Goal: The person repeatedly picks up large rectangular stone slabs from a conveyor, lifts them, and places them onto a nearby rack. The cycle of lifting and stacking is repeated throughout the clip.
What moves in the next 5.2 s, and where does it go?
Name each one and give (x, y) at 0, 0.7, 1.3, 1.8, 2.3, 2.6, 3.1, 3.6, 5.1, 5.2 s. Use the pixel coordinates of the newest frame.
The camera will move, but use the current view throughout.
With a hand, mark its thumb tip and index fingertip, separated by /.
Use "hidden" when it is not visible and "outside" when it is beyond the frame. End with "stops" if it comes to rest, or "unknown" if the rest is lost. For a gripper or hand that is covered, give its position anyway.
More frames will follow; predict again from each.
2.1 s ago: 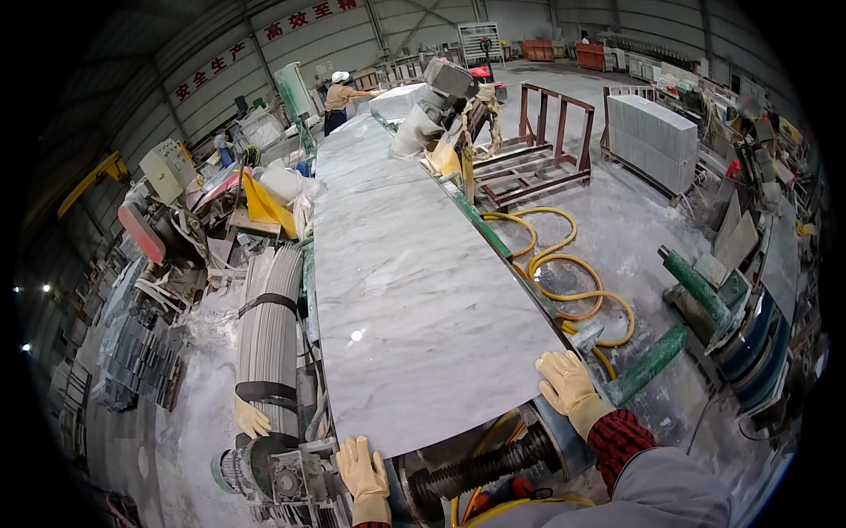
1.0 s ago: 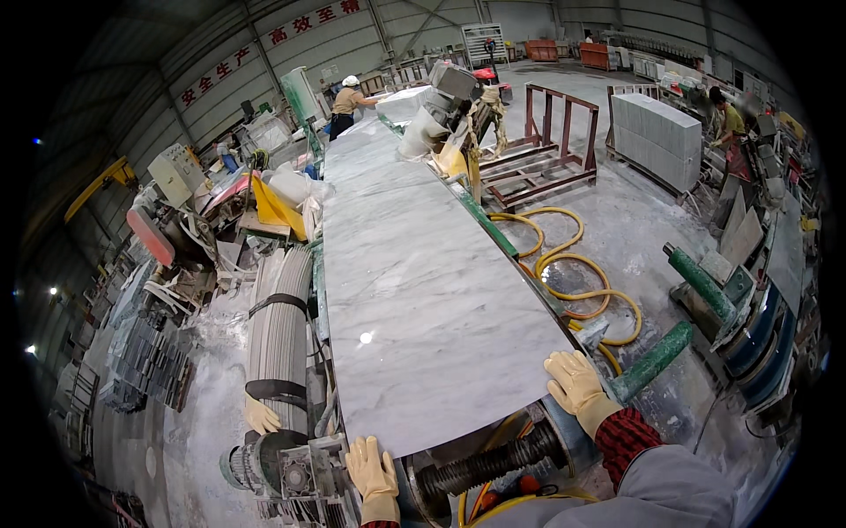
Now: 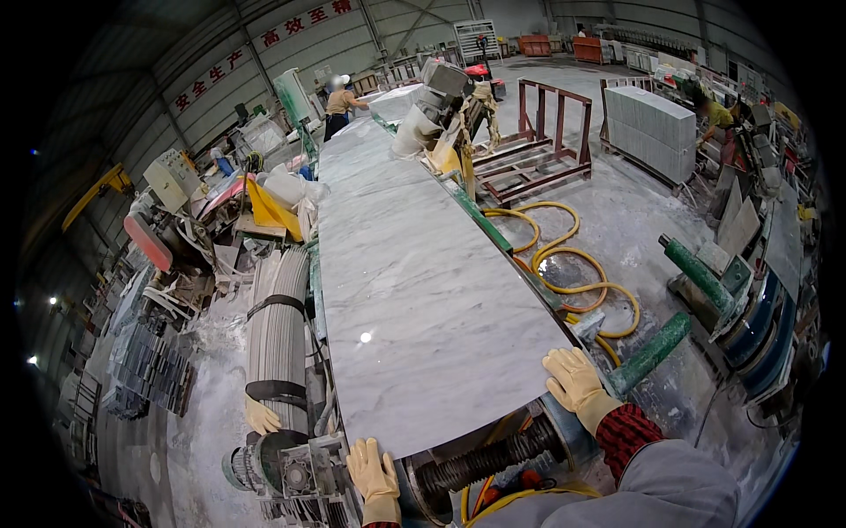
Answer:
white marble slab: (443, 356) (443, 359) (441, 362) (443, 364) (451, 372) (447, 373) (446, 362) (443, 366) (448, 384) (447, 386)
left hand: (387, 456)/(371, 441) (388, 460)/(373, 445) (390, 461)/(374, 447) (391, 463)/(375, 447) (388, 466)/(373, 451) (387, 468)/(374, 454) (384, 426)/(366, 408) (380, 421)/(365, 404) (387, 424)/(371, 408) (387, 425)/(371, 408)
right hand: (552, 381)/(548, 362) (553, 385)/(550, 365) (555, 386)/(552, 366) (556, 388)/(553, 368) (558, 390)/(556, 372) (555, 392)/(553, 371) (535, 369)/(528, 346) (538, 367)/(531, 343) (546, 370)/(539, 349) (546, 370)/(538, 349)

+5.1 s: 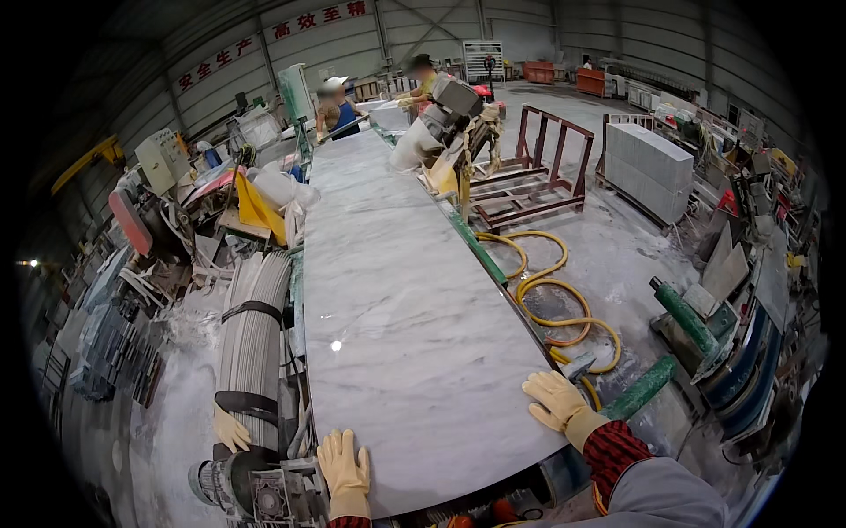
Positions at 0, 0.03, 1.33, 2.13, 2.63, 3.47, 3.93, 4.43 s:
white marble slab: (431, 417) (430, 418) (434, 426) (436, 431) (437, 431) (438, 434) stops
left hand: (364, 452)/(348, 434) (364, 452)/(348, 434) (365, 457)/(348, 438) (366, 460)/(349, 442) (367, 462)/(349, 443) (368, 464)/(351, 446) stops
right hand: (533, 408)/(528, 388) (533, 408)/(527, 388) (536, 412)/(531, 392) (538, 414)/(534, 395) (539, 416)/(535, 396) (541, 419)/(538, 399) stops

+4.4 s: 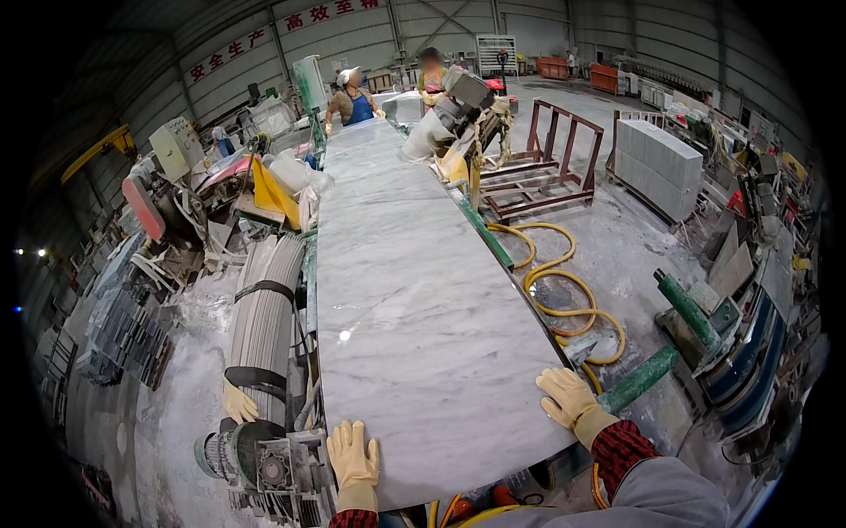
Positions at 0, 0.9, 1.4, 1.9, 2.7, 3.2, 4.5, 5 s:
white marble slab: (443, 414) (445, 418) (444, 419) (444, 421) (448, 420) (457, 428) (486, 459) (497, 450)
left hand: (374, 443)/(358, 424) (375, 446)/(358, 427) (376, 448)/(359, 429) (376, 450)/(359, 431) (369, 495)/(354, 477) (379, 481)/(368, 458) (378, 443)/(372, 417) (409, 435)/(387, 427)
right hand: (546, 402)/(542, 382) (548, 405)/(544, 384) (548, 406)/(545, 387) (549, 407)/(546, 387) (540, 402)/(542, 378) (569, 482)/(581, 462) (507, 504)/(496, 522) (485, 521)/(484, 512)

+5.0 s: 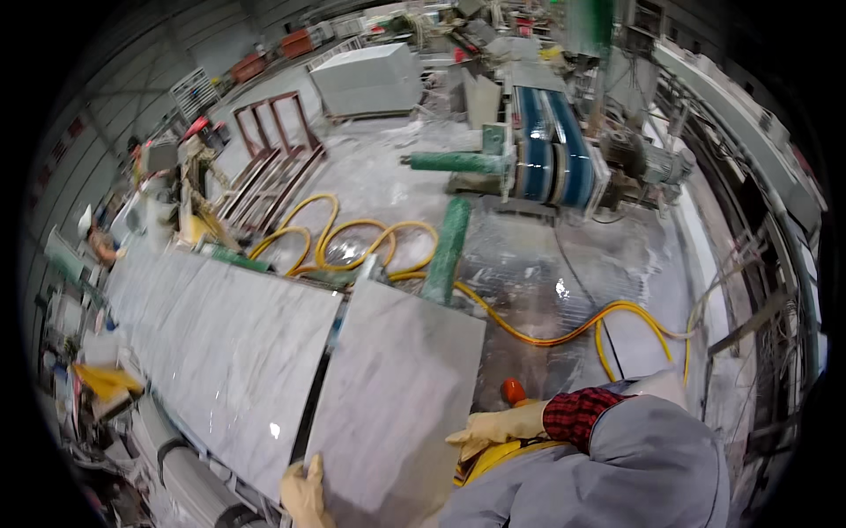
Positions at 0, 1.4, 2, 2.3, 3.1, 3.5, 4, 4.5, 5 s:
white marble slab: (394, 403) (573, 145) (566, 124) (566, 99) (559, 89) (555, 84) (554, 79) (547, 80) (542, 100)
left hand: (318, 456)/(304, 465) (515, 218)/(505, 229) (514, 242)/(507, 259) (511, 189)/(510, 199) (523, 176)/(530, 188) (521, 161)/(527, 169) (528, 158)/(529, 162) (536, 157)/(532, 157) (494, 198)/(504, 209)
right hand: (459, 453)/(453, 447) (593, 218)/(594, 210) (597, 248)/(596, 257) (595, 197)/(594, 210) (582, 190)/(573, 198) (578, 173)/(572, 177) (577, 161)/(570, 166) (580, 163)/(572, 169) (569, 156)/(570, 159)

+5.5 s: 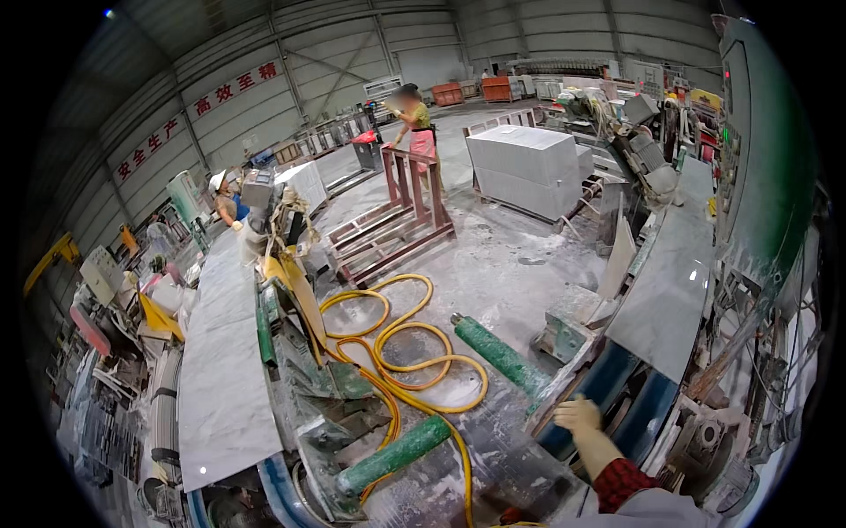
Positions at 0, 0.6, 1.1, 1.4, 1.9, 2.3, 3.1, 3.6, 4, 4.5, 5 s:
white marble slab: (227, 422) (227, 422) (227, 422) (227, 422) (227, 447) (237, 442) (228, 506) (254, 504) (242, 499) (241, 508) outside
left hand: (396, 501)/(390, 490) outside/(307, 525) outside outside outside outside outside (223, 489)/(212, 467) (225, 483)/(224, 482) (214, 491)/(209, 490) outside
right hand: (567, 397)/(551, 410) (300, 518)/outside (254, 498)/(263, 502) (251, 487)/(256, 489) (251, 475)/(257, 477) (255, 469)/(262, 465) outside outside outside outside outside

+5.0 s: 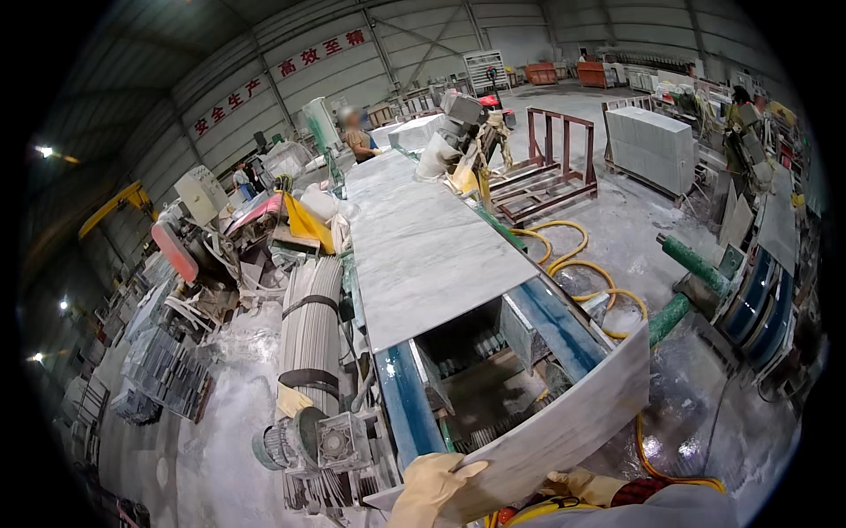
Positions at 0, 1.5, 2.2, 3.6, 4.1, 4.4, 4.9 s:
white marble slab: (542, 442) (754, 281) (765, 319) (772, 285) (776, 277) (777, 272) (777, 269)
left hand: (482, 466)/(455, 469) (689, 318)/(679, 325) (707, 323)/(698, 335) (731, 303)/(725, 294) (734, 297)/(730, 283) stops
right hand: (545, 474)/(541, 478) (747, 359)/(745, 350) (765, 346)/(762, 353) (763, 364)/(756, 375) (770, 344)/(763, 360) (772, 340)/(766, 351) (772, 337)/(766, 346)

